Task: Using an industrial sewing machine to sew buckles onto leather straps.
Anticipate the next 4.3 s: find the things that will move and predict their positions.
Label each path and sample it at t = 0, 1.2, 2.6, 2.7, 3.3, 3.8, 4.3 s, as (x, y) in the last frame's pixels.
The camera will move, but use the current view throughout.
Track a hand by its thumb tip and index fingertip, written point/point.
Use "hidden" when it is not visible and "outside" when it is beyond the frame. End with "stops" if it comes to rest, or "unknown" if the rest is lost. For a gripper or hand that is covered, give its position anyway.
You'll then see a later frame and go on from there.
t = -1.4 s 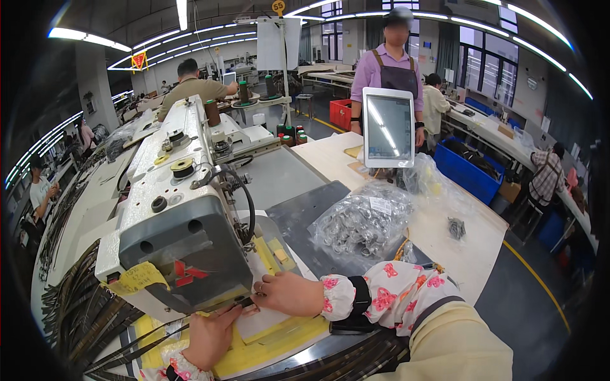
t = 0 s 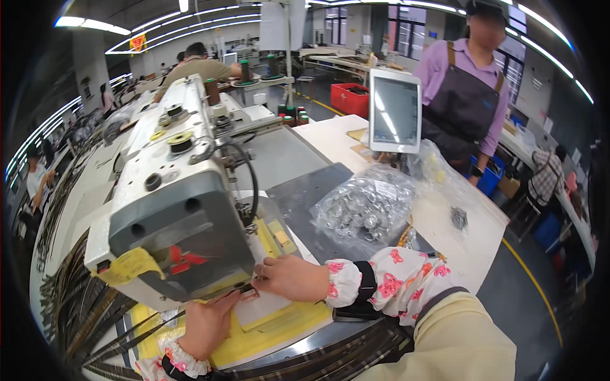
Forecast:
dark plaid leather strap: (143, 336) (165, 325) (161, 331) stops
silver metal buckle: (255, 280) (248, 282) (245, 300) (260, 286) stops
right hand: (273, 289)/(259, 281) (268, 290)/(264, 285) (270, 311)/(262, 307) (276, 294)/(268, 292) (278, 287)/(269, 285) (284, 291)/(271, 287) (280, 293)/(271, 289)

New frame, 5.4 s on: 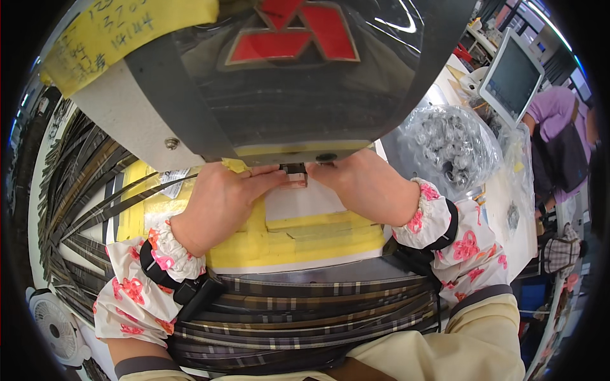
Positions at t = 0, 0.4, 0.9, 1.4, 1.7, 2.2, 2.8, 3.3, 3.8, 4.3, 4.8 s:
dark plaid leather strap: (145, 194) (146, 194) (149, 197) (141, 196) (120, 207) (115, 210) (113, 211) (137, 199) (139, 199) (129, 200) (147, 163)
silver metal buckle: (311, 167) (312, 165) (312, 166) (309, 166) (315, 166) (309, 159) (308, 167) (310, 167) (311, 165) (290, 204) (228, 154)
left hand: (259, 186)/(279, 176) (254, 185)/(278, 176) (259, 190)/(279, 180) (260, 191)/(280, 182) (292, 191)/(287, 187) (281, 184)/(279, 177) (284, 192)/(280, 188) (261, 192)/(283, 183) (262, 187)/(277, 180) (229, 195)/(246, 176) (130, 185)/(129, 161)
right hand: (332, 179)/(322, 171) (332, 179)/(322, 169) (331, 184)/(324, 174) (331, 184)/(323, 175) (345, 177)/(328, 171) (340, 165)/(325, 161) (335, 174)/(322, 169) (335, 182)/(320, 173) (334, 181)/(321, 173) (323, 212)/(301, 203) (342, 281)/(341, 262)

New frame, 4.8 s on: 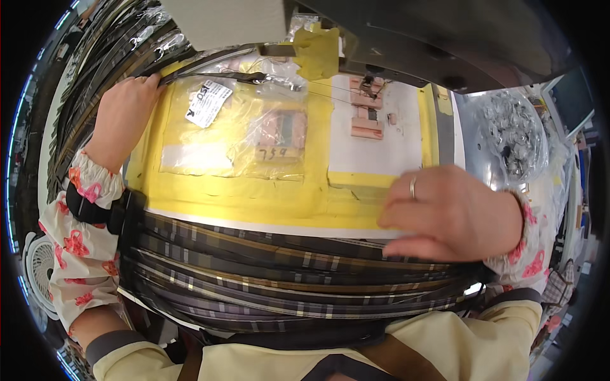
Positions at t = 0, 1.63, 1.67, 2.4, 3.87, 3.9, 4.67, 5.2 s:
dark plaid leather strap: (176, 75) (200, 85) stops
brown plaid leather strap: hidden (412, 190) (409, 195) (180, 151) (187, 155) (186, 157) (120, 164) (155, 152)
silver metal buckle: hidden hidden hidden hidden (386, 128) (387, 127) (380, 172) (383, 151)
left hand: (151, 103)/(155, 77) (398, 206)/(410, 178) (402, 207)/(413, 182) (336, 150)/(329, 139) (338, 140)/(333, 125) (340, 142)/(342, 122) (356, 172)/(383, 114) (356, 141)/(333, 136)
right hand: (399, 248)/(404, 224) (424, 194)/(411, 179) (423, 202)/(412, 188) (498, 118)/(499, 109) (388, 141)/(384, 124) (389, 140)/(387, 121) (382, 168)/(384, 151) (374, 157)/(366, 138)

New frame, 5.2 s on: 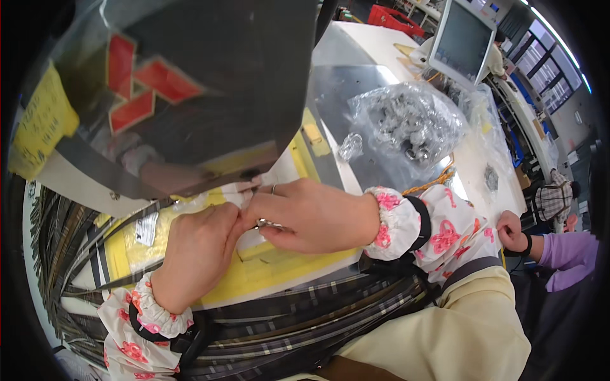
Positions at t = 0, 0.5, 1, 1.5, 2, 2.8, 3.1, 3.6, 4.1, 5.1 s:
brown plaid leather strap: (124, 281) (131, 267) (136, 260) (140, 262) (137, 269) (221, 197) (221, 199) (141, 252) (138, 256) (132, 245)
silver metal buckle: (268, 225) (291, 182) (293, 179) (293, 179) (288, 180) (267, 190) (274, 191) (265, 186) (275, 185) (269, 172)
left hand: (249, 224)/(233, 227) (213, 220)/(240, 203) (214, 220)/(246, 199) (225, 215)/(250, 195) (233, 208)/(260, 187) (220, 211)/(253, 188) (216, 211)/(248, 191) (221, 209)/(241, 190) (224, 222)/(240, 199) (213, 208)/(232, 191)
right hand: (265, 231)/(249, 222) (280, 196)/(279, 182) (282, 192)/(279, 178) (278, 191)/(276, 177) (277, 194)/(269, 178) (281, 187)/(261, 182) (288, 189)/(268, 187) (291, 189)/(274, 186) (292, 200)/(275, 188) (292, 187)/(271, 175)

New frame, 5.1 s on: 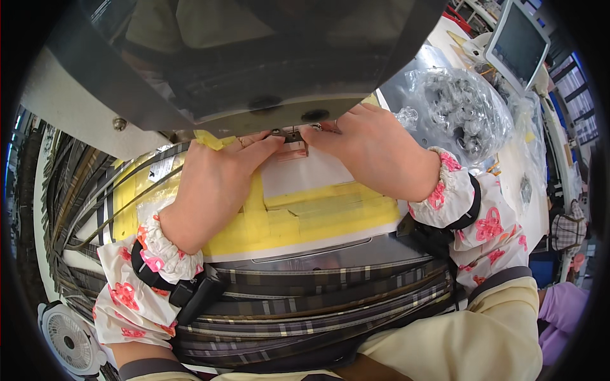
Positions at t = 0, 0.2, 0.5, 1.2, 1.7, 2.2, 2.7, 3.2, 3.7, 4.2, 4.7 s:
brown plaid leather strap: (143, 193) (144, 193) (146, 192) (151, 190) (256, 137) (260, 133) (264, 133) (157, 187) (142, 196) (133, 228) (147, 200)
silver metal buckle: (314, 128) (315, 127) (319, 130) (318, 136) (278, 138) (279, 134) (282, 134) (304, 143) (315, 133) (322, 183) (316, 142)
left hand: (244, 159)/(269, 143) (246, 157)/(271, 140) (247, 163)/(271, 142) (255, 169)/(280, 145) (251, 161)/(269, 146) (248, 156)/(270, 142) (249, 159)/(270, 145) (256, 164)/(275, 146) (254, 166)/(275, 145) (277, 182)/(302, 158) (244, 167)/(274, 146)
right hand: (337, 149)/(316, 131) (339, 149)/(317, 130) (337, 151)/(317, 135) (337, 158)/(320, 138) (308, 155)/(301, 142) (304, 149)/(301, 139) (306, 151)/(305, 144) (326, 158)/(310, 139) (343, 152)/(318, 136) (342, 190)/(322, 181) (336, 149)/(324, 147)

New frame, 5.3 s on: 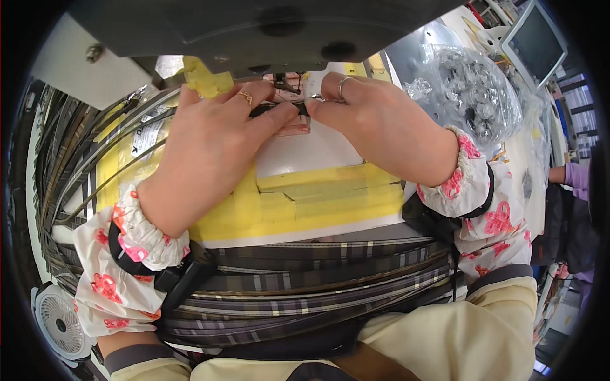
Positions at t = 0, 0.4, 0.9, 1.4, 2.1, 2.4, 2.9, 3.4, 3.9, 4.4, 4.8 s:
brown plaid leather strap: (129, 164) (132, 162) (123, 156) (122, 154) (127, 151) (127, 151) (119, 159) (114, 158) (111, 160) (112, 169) (105, 183)
silver metal buckle: (315, 99) (316, 98) (313, 93) (309, 88) (311, 88) (313, 90) (314, 96) (313, 94) (313, 94) (317, 90) (321, 87)
left hand: (247, 128)/(284, 108) (252, 130)/(283, 109) (239, 125)/(259, 113) (229, 122)/(256, 108) (224, 123)/(259, 108) (230, 125)/(261, 111) (240, 128)/(265, 117) (240, 126)/(263, 113) (241, 130)/(264, 112) (282, 134)/(264, 131) (271, 132)/(263, 128)
right hand: (343, 124)/(326, 114) (337, 124)/(328, 115) (336, 117)/(326, 108) (336, 113)/(322, 102) (340, 112)/(324, 100) (342, 116)/(326, 105) (342, 115)/(322, 103) (339, 110)/(317, 97) (338, 110)/(316, 94) (342, 108)/(320, 100) (346, 104)/(329, 99)

